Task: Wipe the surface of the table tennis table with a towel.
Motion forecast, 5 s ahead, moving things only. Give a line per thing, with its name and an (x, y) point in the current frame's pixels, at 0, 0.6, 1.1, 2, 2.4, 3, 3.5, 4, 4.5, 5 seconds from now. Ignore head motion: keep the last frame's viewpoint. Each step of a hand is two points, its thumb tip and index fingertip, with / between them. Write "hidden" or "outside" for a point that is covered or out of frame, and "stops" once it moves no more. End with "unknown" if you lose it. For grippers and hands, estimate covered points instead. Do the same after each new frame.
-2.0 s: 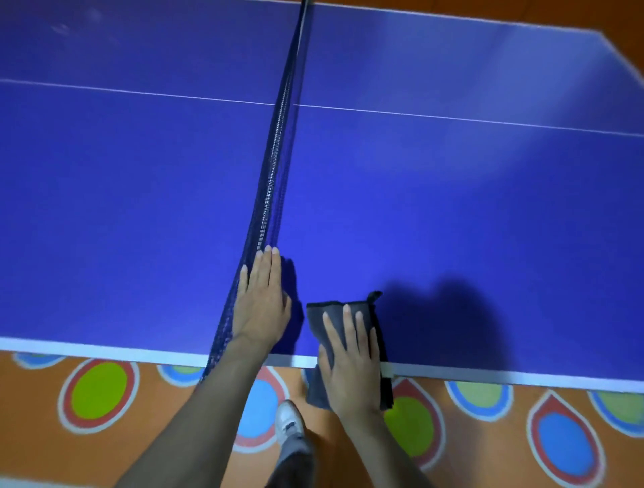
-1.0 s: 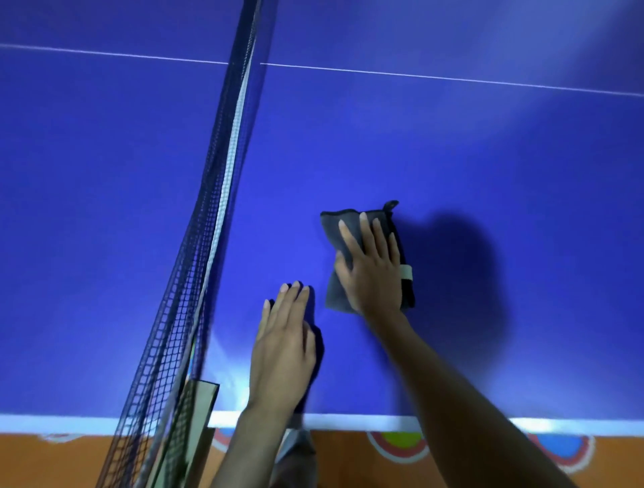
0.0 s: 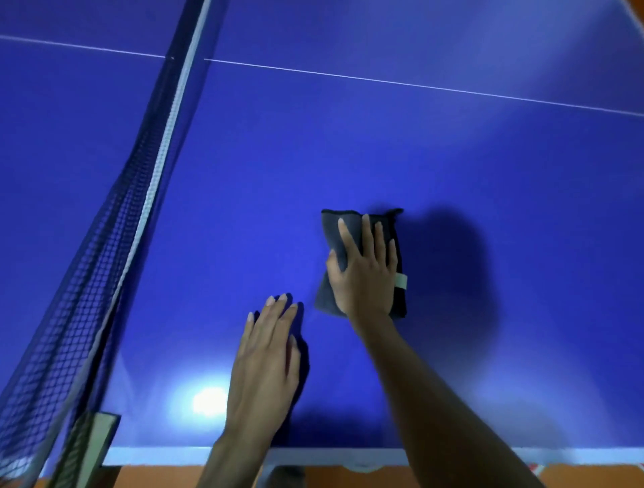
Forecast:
dark gray folded towel: (362, 264) (385, 324) (425, 369) (466, 336) (511, 407) (517, 255) (584, 397) (595, 377) (580, 339) (574, 413)
left hand: (288, 338)/(293, 303) (319, 350)/(327, 314) (344, 374)/(351, 335) (399, 362)/(412, 323) (454, 397)/(463, 352) (455, 344)/(472, 306) (524, 398)/(523, 365) (512, 392)/(489, 361) (510, 389)/(483, 361) (523, 404)/(497, 369)
right hand: (337, 252)/(348, 222) (359, 317)/(366, 281) (398, 355)/(410, 316) (446, 323)/(451, 292) (484, 391)/(501, 352) (500, 245)/(503, 219) (556, 384)/(570, 347) (565, 362)/(574, 325) (560, 329)/(561, 295) (545, 397)/(553, 357)

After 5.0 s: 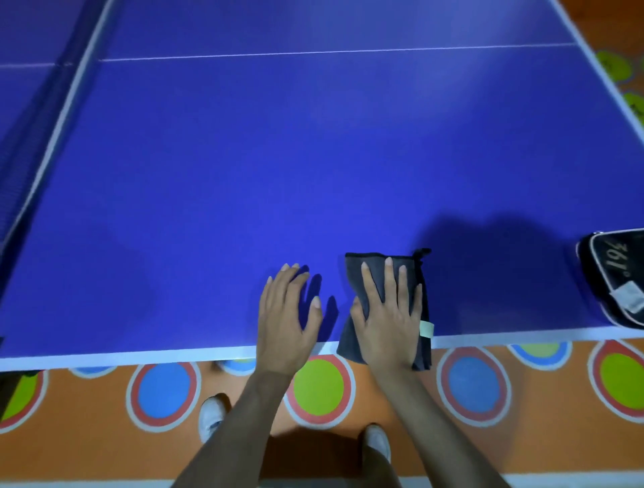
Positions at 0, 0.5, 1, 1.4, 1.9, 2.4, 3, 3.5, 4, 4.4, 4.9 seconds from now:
dark gray folded towel: (386, 310) (212, 320) (63, 315) (35, 289) (163, 264) (323, 244) (383, 209) (209, 208) (61, 225) (93, 215) (288, 185)
left hand: (312, 296)/(305, 275) (47, 287)/(65, 274) outside outside (60, 282)/(68, 256) (202, 250)/(213, 228) (202, 227)/(213, 208) (48, 223)/(68, 200) outside (5, 221)/(22, 194) (185, 195)/(202, 170)
right hand: (360, 299)/(372, 265) (191, 312)/(203, 275) (38, 308)/(54, 272) (6, 283)/(19, 252) (140, 258)/(151, 228) (303, 237)/(314, 207) (364, 200)/(377, 174) (189, 201)/(203, 175) (31, 216)/(54, 193) (71, 212)/(75, 189) (271, 182)/(276, 154)

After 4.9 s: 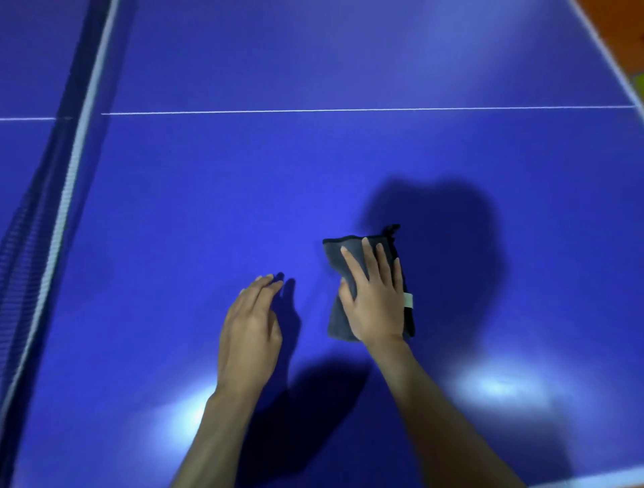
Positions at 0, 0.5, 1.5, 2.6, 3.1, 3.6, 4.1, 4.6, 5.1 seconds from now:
dark gray folded towel: (368, 288) (486, 260) (138, 272) (322, 230) (466, 218) (374, 201) (201, 198) (111, 202) (238, 176)
left hand: (260, 318)/(277, 284) (318, 288)/(333, 262) (3, 319)/(14, 286) (247, 260)/(259, 236) (336, 247)/(348, 225) (281, 239)/(294, 216) (107, 234)/(116, 210) (60, 252)/(46, 208) (160, 234)/(160, 197)
right hand: (347, 282)/(351, 249) (464, 249)/(473, 219) (108, 265)/(123, 231) (299, 222)/(308, 191) (446, 206)/(451, 183) (351, 191)/(365, 163) (169, 193)/(182, 159) (73, 197)/(80, 168) (216, 171)/(218, 142)

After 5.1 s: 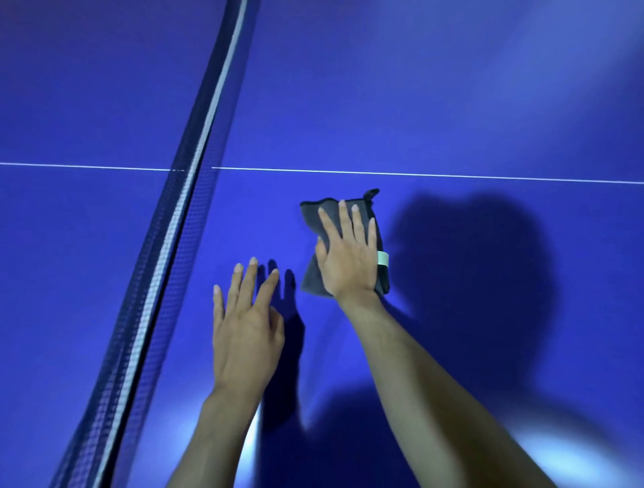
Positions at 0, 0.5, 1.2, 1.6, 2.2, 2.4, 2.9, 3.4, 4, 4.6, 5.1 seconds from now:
dark gray folded towel: (344, 248) (512, 264) (555, 222) (436, 215) (280, 204) (240, 201) (220, 290) (200, 453) outside outside outside
left hand: (265, 316)/(270, 274) (425, 317)/(432, 280) (449, 305)/(452, 273) (362, 283)/(362, 254) (181, 282)/(189, 245) (161, 301)/(169, 259) (130, 359)/(144, 296) outside/(98, 461) outside outside outside
right hand: (322, 240)/(327, 208) (493, 251)/(499, 221) (532, 207)/(540, 180) (411, 205)/(421, 174) (251, 197)/(259, 168) (210, 196)/(216, 169) (186, 294)/(186, 261) (167, 463)/(151, 425) outside outside outside

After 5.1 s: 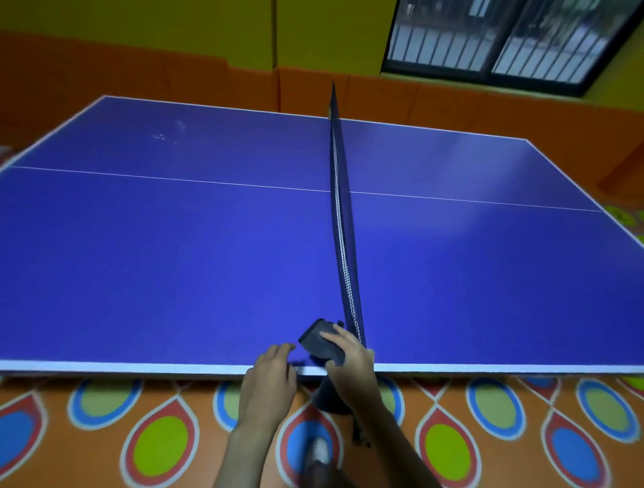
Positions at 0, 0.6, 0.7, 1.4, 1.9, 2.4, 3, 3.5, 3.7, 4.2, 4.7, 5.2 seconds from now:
dark gray folded towel: (333, 365) (309, 303) (305, 301) (303, 269) (318, 245) (323, 207) (324, 224) (324, 260) (320, 234) (315, 198) (293, 245) (285, 251)
left hand: (288, 362)/(291, 340) (254, 299)/(263, 282) (252, 294)/(261, 278) (251, 244)/(258, 236) (235, 216)/(235, 211) stops
right hand: (336, 365)/(320, 336) (311, 300)/(302, 280) (307, 301)/(298, 280) (307, 270)/(309, 250) (308, 240)/(317, 229) (314, 203)/(319, 194) (317, 222)/(319, 211) (313, 259)/(317, 245) (311, 233)/(314, 220) (305, 195)/(309, 187) (284, 243)/(289, 231) (276, 247)/(283, 234)

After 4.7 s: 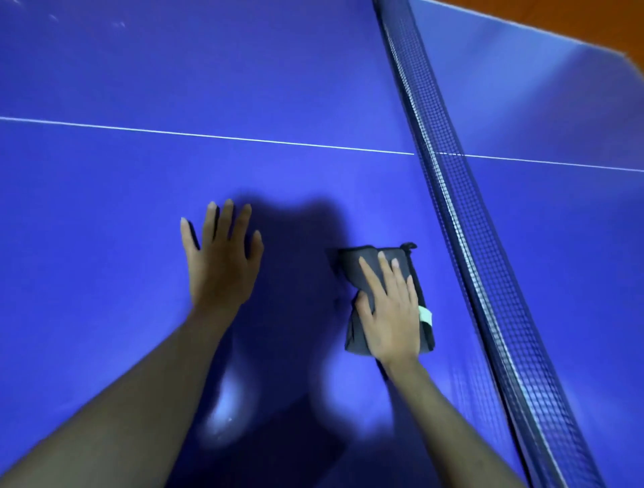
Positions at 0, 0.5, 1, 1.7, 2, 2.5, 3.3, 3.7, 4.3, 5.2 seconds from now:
dark gray folded towel: (384, 300) (371, 317) (350, 189) (318, 260) (298, 363) (302, 236) (278, 214) (235, 358) (235, 225) (175, 301)
left hand: (249, 232)/(238, 207) (250, 237)/(238, 214) (248, 238)/(237, 215) (247, 233)/(237, 207) (178, 245)/(173, 221) (159, 248)/(150, 223) (159, 243)/(150, 214) (116, 253)/(113, 226) (105, 273)/(100, 243) (82, 263)/(83, 231)
right hand: (365, 296)/(365, 262) (350, 307)/(356, 272) (332, 181)/(336, 158) (295, 257)/(298, 225) (272, 356)/(280, 314) (279, 227)/(287, 199) (254, 209)/(259, 183) (208, 352)/(218, 308) (209, 215)/(219, 186) (146, 298)/(158, 258)

